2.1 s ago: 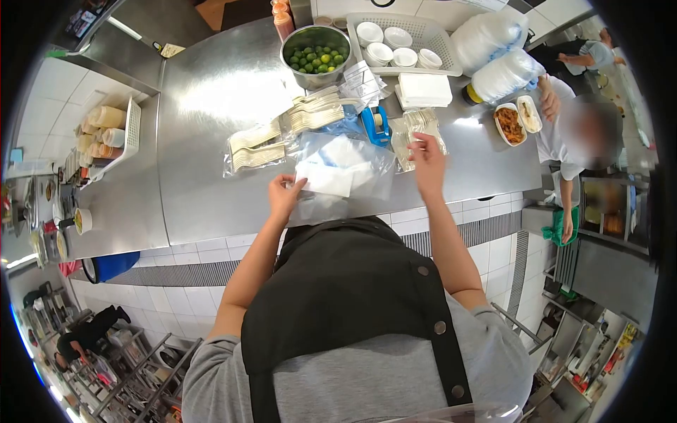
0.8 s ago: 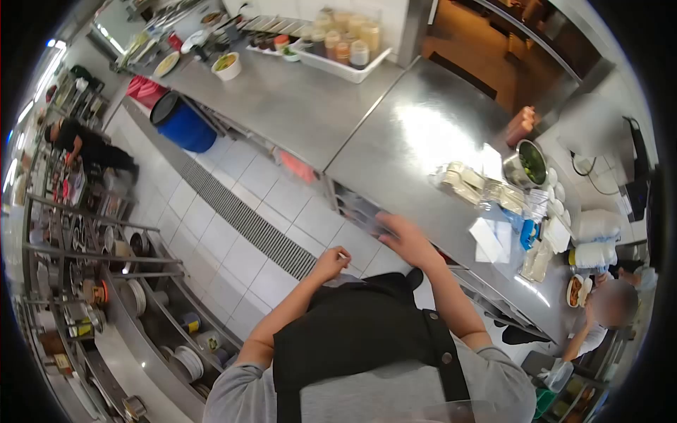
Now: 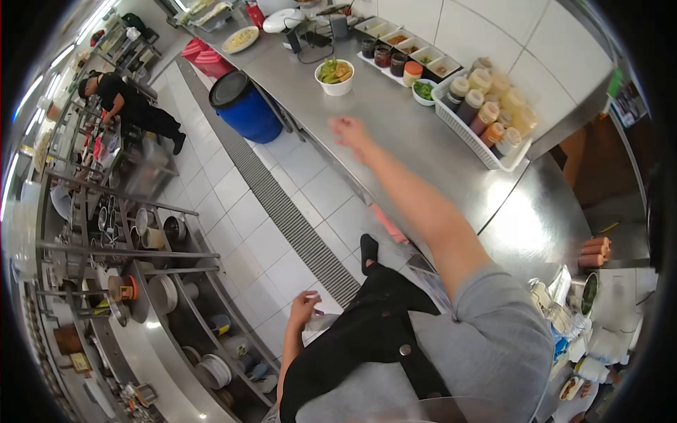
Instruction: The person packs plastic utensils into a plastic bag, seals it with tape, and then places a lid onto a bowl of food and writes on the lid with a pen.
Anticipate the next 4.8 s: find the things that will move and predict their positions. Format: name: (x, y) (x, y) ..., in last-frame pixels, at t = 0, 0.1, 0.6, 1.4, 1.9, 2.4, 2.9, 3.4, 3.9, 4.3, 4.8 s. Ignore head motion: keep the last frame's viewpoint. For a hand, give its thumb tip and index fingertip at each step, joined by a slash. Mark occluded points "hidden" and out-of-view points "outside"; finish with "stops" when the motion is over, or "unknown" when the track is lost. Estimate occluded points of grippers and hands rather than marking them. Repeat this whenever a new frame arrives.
white paper bowl of salad: (334, 76) (334, 76) (339, 80) (490, 222) stops
small clear plastic bag: (318, 326) (309, 309) (302, 261) (356, 258) (406, 346) (458, 394) (493, 403) (517, 404) stops
left hand: (318, 298)/(318, 294) (301, 278)/(300, 274) (287, 231)/(288, 232) (399, 250)/(403, 246) (430, 344)/(432, 339) (473, 402)/(476, 397) (504, 402)/(505, 400) (523, 400)/(528, 398) stops
right hand: (332, 124)/(332, 126) (338, 98)/(339, 101) (345, 87)/(348, 91) (486, 246)/(488, 248) (417, 366)/(417, 366) (438, 411)/(436, 410) (401, 406)/(397, 408) (518, 390)/(512, 393) (514, 398)/(510, 401) (522, 395)/(522, 395) (521, 398)/(524, 397)

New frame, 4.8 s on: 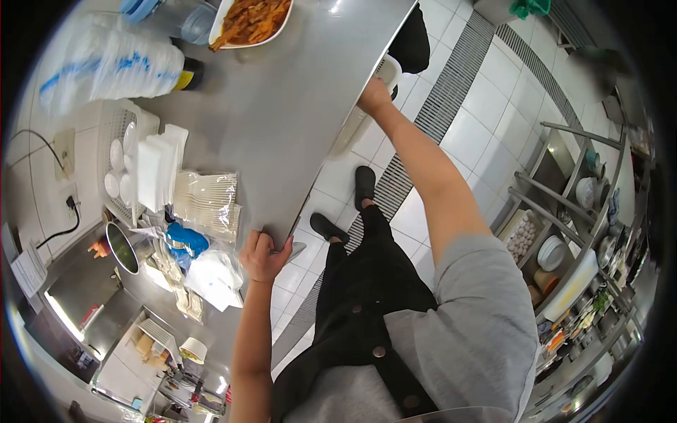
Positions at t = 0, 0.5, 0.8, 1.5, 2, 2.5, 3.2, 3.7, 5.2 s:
small clear plastic bag: (295, 251) (322, 280) (266, 340) (234, 393) (231, 399) (231, 394) (224, 400) (223, 403) (229, 405)
round clear plastic lid: hidden (354, 227) (255, 297) (192, 373) (191, 380) (187, 376) (185, 385) stops
round clear plastic lid: hidden (354, 227) (255, 297) (192, 373) (191, 380) (187, 376) (185, 385) stops
left hand: (288, 238)/(270, 249) (323, 250)/(301, 234) (252, 318)/(220, 307) (214, 380)/(202, 378) (211, 386)/(203, 385) (205, 381)/(201, 379) (203, 388)/(197, 388) (203, 391)/(198, 392) (204, 392)/(202, 390)
right hand: (352, 95)/(351, 84) (381, 217)/(381, 212) (287, 307)/(282, 300) (209, 383)/(205, 378) (207, 390)/(204, 385) (203, 387)/(198, 381) (201, 393)/(197, 391) (201, 396)/(198, 395) (206, 395)/(201, 395)

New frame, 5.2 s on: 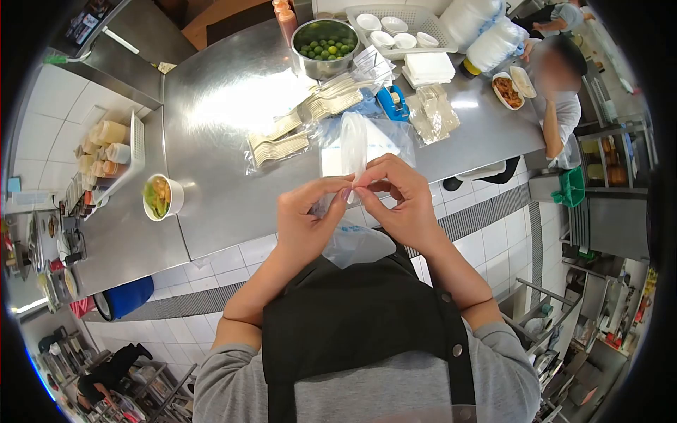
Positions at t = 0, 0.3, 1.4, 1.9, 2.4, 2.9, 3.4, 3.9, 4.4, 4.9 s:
small clear plastic bag: (357, 244) (358, 246) (356, 250) (363, 248) (371, 242) (369, 253) (369, 254) (391, 239) (407, 228) (479, 216)
round clear plastic lid: (353, 146) (354, 149) (350, 152) (366, 158) (384, 166) (383, 183) (381, 186) (386, 172) (443, 167) (509, 200)
round clear plastic lid: (351, 146) (352, 149) (348, 151) (364, 158) (382, 165) (381, 182) (379, 186) (384, 172) (441, 166) (502, 193)
left hand: (343, 191)/(350, 184) (345, 197)/(351, 189) (343, 199)/(348, 194) (346, 191)/(348, 187) (354, 194)/(354, 185) (356, 202)/(356, 196) (363, 200)/(360, 193) (379, 194)/(377, 185) (424, 186)/(423, 179) (494, 191)/(491, 187)
right hand: (360, 192)/(361, 182) (360, 194)/(362, 185) (360, 199)/(360, 192) (364, 200)/(364, 186) (370, 196)/(371, 183) (380, 202)/(379, 189) (384, 198)/(384, 188) (385, 188)/(390, 190) (432, 192)/(440, 193) (510, 220)/(512, 220)

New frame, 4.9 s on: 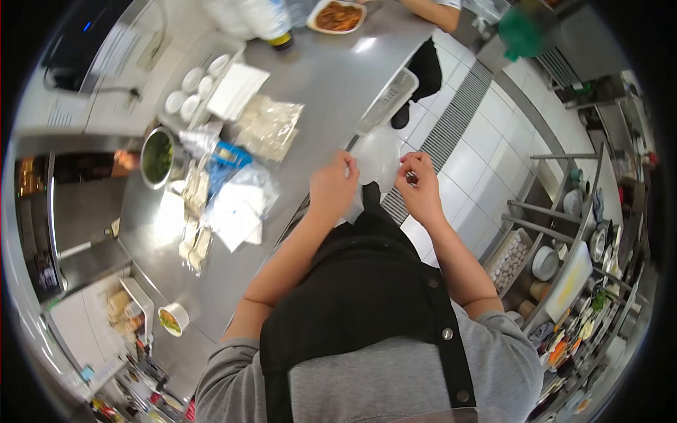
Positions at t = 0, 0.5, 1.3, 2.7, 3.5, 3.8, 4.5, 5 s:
white paper bowl of salad: (173, 318) (173, 318) (173, 318) (173, 312) (171, 297) (172, 296) (171, 290) (171, 290)
small clear plastic bag: (352, 206) (409, 128) (297, 233) (195, 332) (191, 320) (191, 318) (173, 324) (245, 215)
round clear plastic lid: (381, 159) (491, 167) (292, 162) (163, 319) (166, 298) (167, 297) stops
white plastic basket of lids: (387, 102) (396, 90) hidden hidden hidden hidden hidden hidden
left hand: (354, 164)/(349, 161) (377, 110)/(377, 109) (284, 208)/(290, 194) (174, 329)/(171, 323) (169, 311)/(167, 305) (170, 311)/(169, 304) (159, 318)/(156, 313) (224, 188)/(223, 178)
right hand: (399, 179)/(403, 177) (501, 178)/(503, 180) (327, 142)/(332, 138) (164, 320)/(161, 328) (173, 318)/(154, 308) (174, 318)/(156, 308) (171, 270)/(157, 251) (229, 167)/(237, 155)

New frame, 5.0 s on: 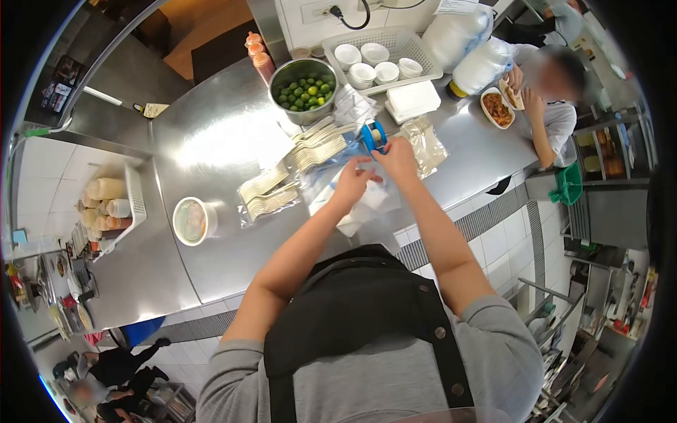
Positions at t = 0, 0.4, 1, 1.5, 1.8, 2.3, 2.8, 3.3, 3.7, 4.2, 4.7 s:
white paper bowl of salad: (194, 221) (194, 221) (194, 221) (194, 221) (194, 221) (194, 221) (201, 212) (195, 216) (194, 225) (206, 232) (211, 236)
small clear plastic bag: (372, 208) (388, 194) (401, 192) (392, 192) (349, 216) (215, 257) (221, 240) (219, 246) (222, 248) (237, 256) (244, 256)
round clear plastic lid: (190, 221) (190, 221) (190, 221) (190, 221) (190, 221) (190, 221) (200, 211) (195, 215) (192, 224) (204, 231) (208, 235)
strip of clear tape: hidden (379, 144) (421, 201) (451, 185) (452, 174) (207, 202) (217, 194) hidden hidden hidden hidden
left hand: (372, 172)/(371, 162) (378, 153)/(381, 147) (386, 145)/(384, 147) (387, 154)/(376, 147) (331, 188)/(314, 153) (184, 254)/(168, 249) (198, 240)/(188, 225) (181, 226)/(190, 222) (177, 235)/(188, 231) (192, 245)/(196, 245) (201, 251)/(208, 252)
right hand: (374, 155)/(388, 152) (378, 140)/(383, 145) (443, 249)/(449, 244) (466, 182)/(466, 185) (476, 158)/(467, 172) (212, 200)/(222, 191) (218, 202)/(226, 196) (197, 213)/(205, 202) (197, 209)/(208, 197) outside outside

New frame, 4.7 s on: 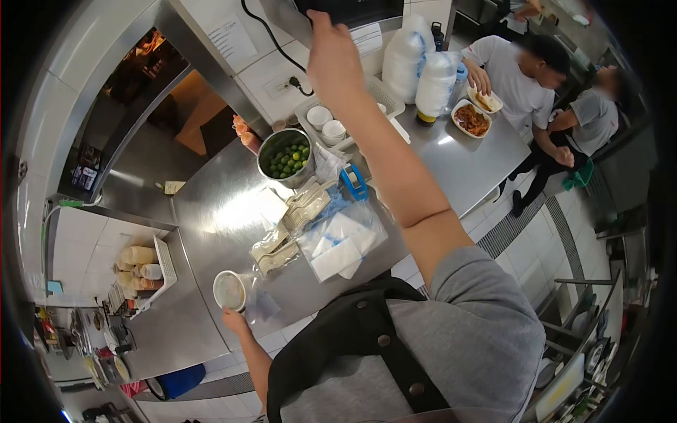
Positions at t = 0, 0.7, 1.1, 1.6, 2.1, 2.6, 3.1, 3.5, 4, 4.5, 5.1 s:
small clear plastic bag: (262, 307) (279, 296) (277, 326) (258, 330) (248, 322) stops
black marker pen: (309, 15) (238, 257) (220, 269) (211, 293) (225, 283) (226, 285) (226, 283) (227, 281) (226, 281) (226, 278) (227, 273)
left hand: (223, 304)/(231, 305) (259, 280)/(249, 268) (249, 302)/(260, 314) (230, 314)/(238, 315) (229, 300)/(237, 309) stops
right hand: (313, 45)/(313, 17) (224, 244)/(220, 233) (203, 222)/(215, 250) (203, 286)/(209, 295) (214, 292)/(226, 288) (218, 289)/(225, 286) (218, 286)/(225, 284) (219, 285)/(225, 283) (218, 283)/(225, 282) (218, 281)/(225, 280) (219, 276)/(226, 275)

